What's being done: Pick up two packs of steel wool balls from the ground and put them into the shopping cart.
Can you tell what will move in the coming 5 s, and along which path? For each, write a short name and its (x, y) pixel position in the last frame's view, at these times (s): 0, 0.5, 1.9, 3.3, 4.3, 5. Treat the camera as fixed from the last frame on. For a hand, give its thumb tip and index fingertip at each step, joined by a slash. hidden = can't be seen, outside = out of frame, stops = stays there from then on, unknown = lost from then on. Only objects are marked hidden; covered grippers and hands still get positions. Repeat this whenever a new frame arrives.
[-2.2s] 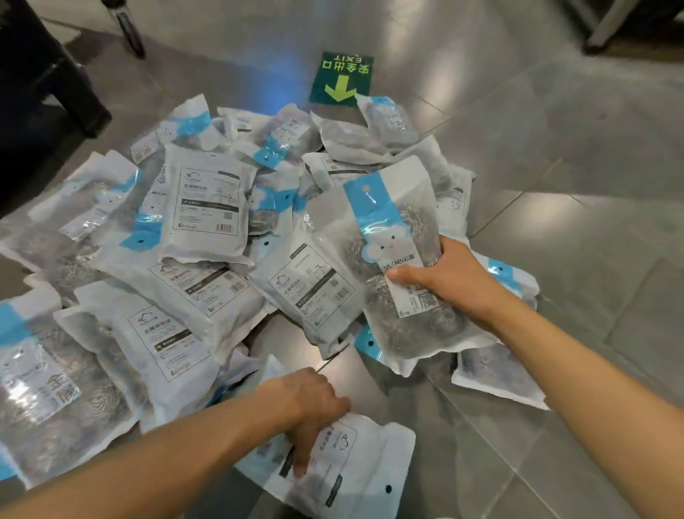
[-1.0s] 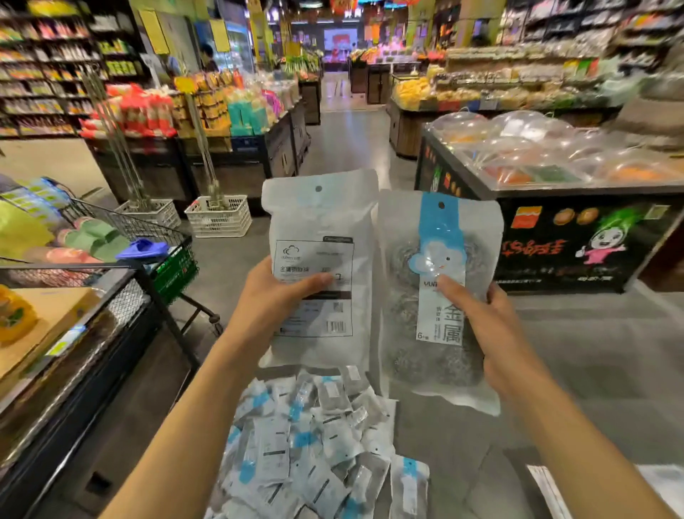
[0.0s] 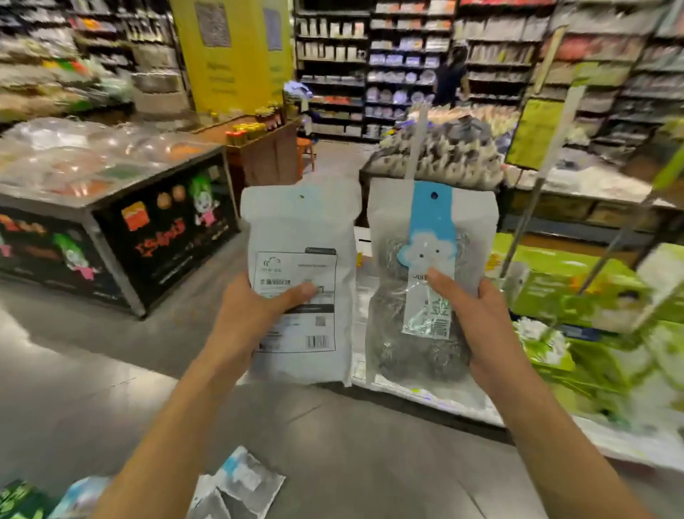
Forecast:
steel wool pack, white and blue: (299, 284) (605, 304) hidden outside hidden hidden
steel wool pack, white and blue: (427, 289) outside hidden outside hidden hidden
left hand: (317, 289)/(304, 271) outside/(683, 295) unknown
right hand: (428, 273)/(437, 259) outside unknown

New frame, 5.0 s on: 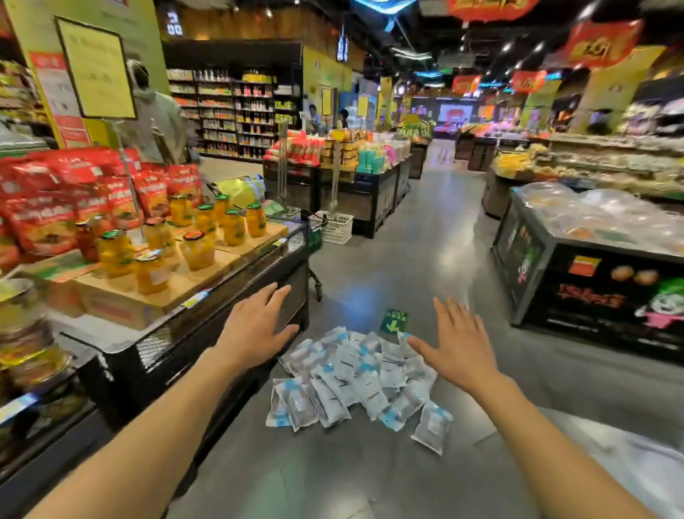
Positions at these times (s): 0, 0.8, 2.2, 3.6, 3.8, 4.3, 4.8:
steel wool pack, white and blue: (405, 405) (405, 405) (407, 395) (447, 268) (458, 215) (462, 168) (501, 185)
steel wool pack, white and blue: (432, 427) (432, 427) (434, 425) (474, 294) (493, 234) (504, 184) (541, 215)
left hand: (298, 326)/(287, 283) (397, 266)/(390, 250) (405, 399)/(400, 395) (445, 280)/(443, 277) (457, 229)/(456, 227) (468, 179)/(467, 176) (509, 191)/(518, 189)
right hand: (408, 331)/(440, 293) (442, 267)/(463, 254) (428, 407)/(445, 422) (473, 288)/(481, 284) (492, 231)/(501, 225) (505, 179)/(524, 174) (531, 198)/(577, 199)

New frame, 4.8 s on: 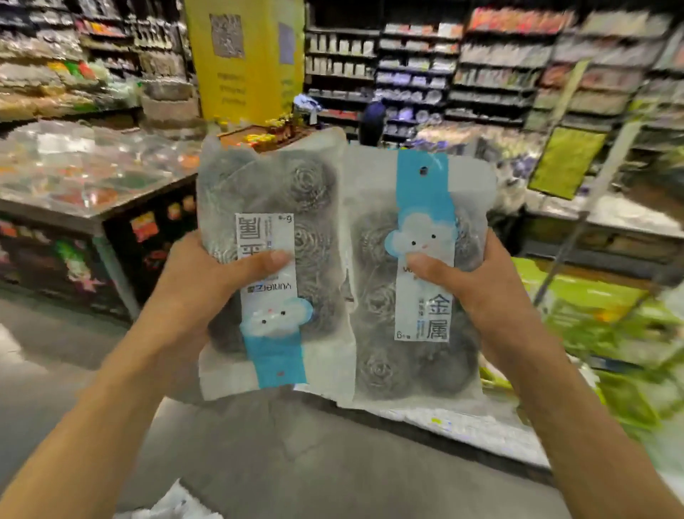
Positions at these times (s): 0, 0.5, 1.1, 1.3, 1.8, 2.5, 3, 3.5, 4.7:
steel wool pack, white and blue: (276, 268) outside outside hidden hidden hidden hidden hidden hidden
steel wool pack, white and blue: (420, 278) outside hidden hidden hidden hidden hidden hidden hidden
left hand: (286, 262)/(273, 240) outside unknown
right hand: (405, 264)/(431, 216) outside unknown

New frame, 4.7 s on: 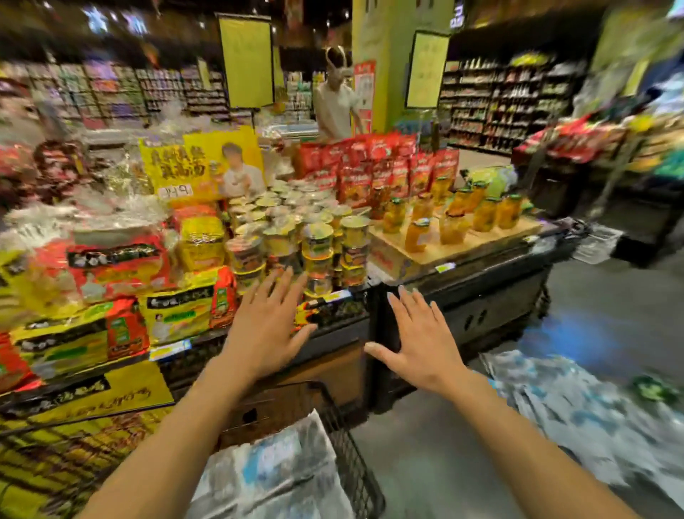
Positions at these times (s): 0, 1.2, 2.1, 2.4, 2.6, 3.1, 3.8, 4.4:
steel wool pack, white and blue: hidden (567, 401) (567, 401) (567, 401) (567, 401) (567, 406) (664, 313) outside
steel wool pack, white and blue: hidden (600, 458) (600, 458) (600, 458) (600, 458) (605, 458) outside outside
left hand: (317, 324)/(302, 275) (664, 281)/(647, 260) (614, 354)/(602, 343) (586, 389)/(578, 376) (582, 396)/(573, 382) (576, 404)/(565, 399) (676, 304)/(665, 301) outside
right hand: (370, 340)/(389, 287) outside (646, 378)/(665, 377) (613, 425)/(630, 429) (597, 441)/(616, 449) (603, 444)/(613, 451) outside outside

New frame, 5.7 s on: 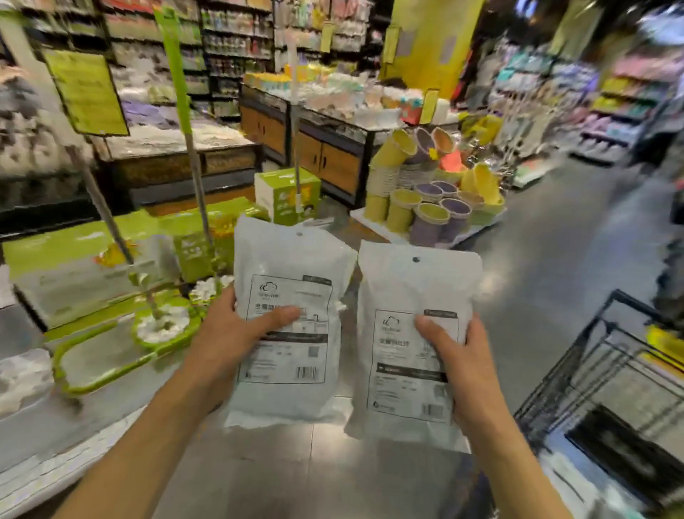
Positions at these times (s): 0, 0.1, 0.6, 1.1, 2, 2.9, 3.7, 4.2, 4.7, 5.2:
steel wool pack, white and blue: (286, 324) (339, 309) (498, 275) (663, 333) outside (575, 503) (663, 400) hidden hidden hidden
steel wool pack, white and blue: (415, 345) (456, 347) (594, 338) outside outside outside (633, 421) hidden hidden hidden
left hand: (300, 312)/(281, 288) (358, 296)/(339, 274) (517, 260)/(510, 248) (683, 327)/(683, 315) outside (587, 509)/outside outside unknown
right hand: (417, 321)/(430, 308) (462, 319)/(476, 311) (607, 318)/(630, 318) outside outside outside outside outside unknown

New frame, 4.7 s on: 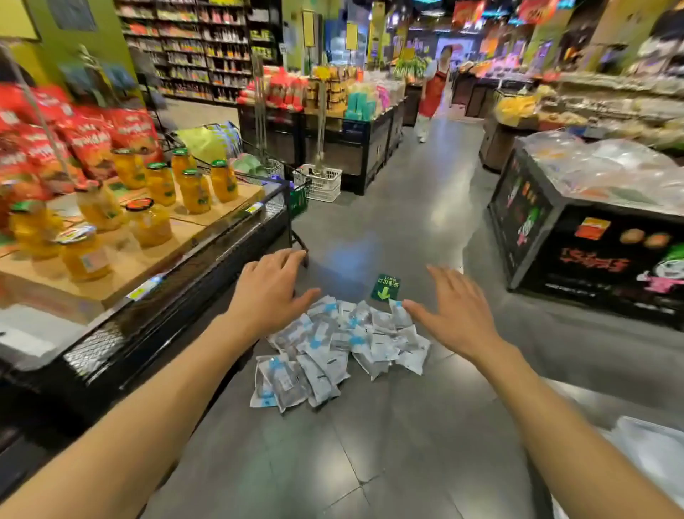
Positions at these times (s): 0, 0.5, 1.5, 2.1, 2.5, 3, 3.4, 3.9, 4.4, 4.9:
steel wool pack, white and blue: (383, 320) (383, 320) (383, 320) (383, 320) (385, 320) (381, 301) (394, 253) (434, 163) (473, 172) (549, 242)
steel wool pack, white and blue: (400, 314) (400, 314) (400, 314) (400, 314) (401, 314) (405, 302) (424, 259) (471, 172) (503, 190) (562, 272)
left hand: (319, 289)/(300, 251) (368, 224)/(358, 207) (389, 260)/(382, 252) (382, 310)/(374, 305) (390, 315)/(382, 318) (381, 305)/(379, 299) (393, 258)/(392, 252) (437, 168)/(430, 165) (471, 176)/(475, 176) (540, 241)/(561, 243)
right hand: (401, 297)/(429, 262) (419, 242)/(439, 227) (410, 264)/(421, 262) (402, 312)/(411, 306) (400, 313)/(408, 320) (404, 305)/(411, 304) (427, 257)/(429, 262) (475, 166)/(484, 178) (510, 195)/(520, 198) (569, 283)/(588, 293)

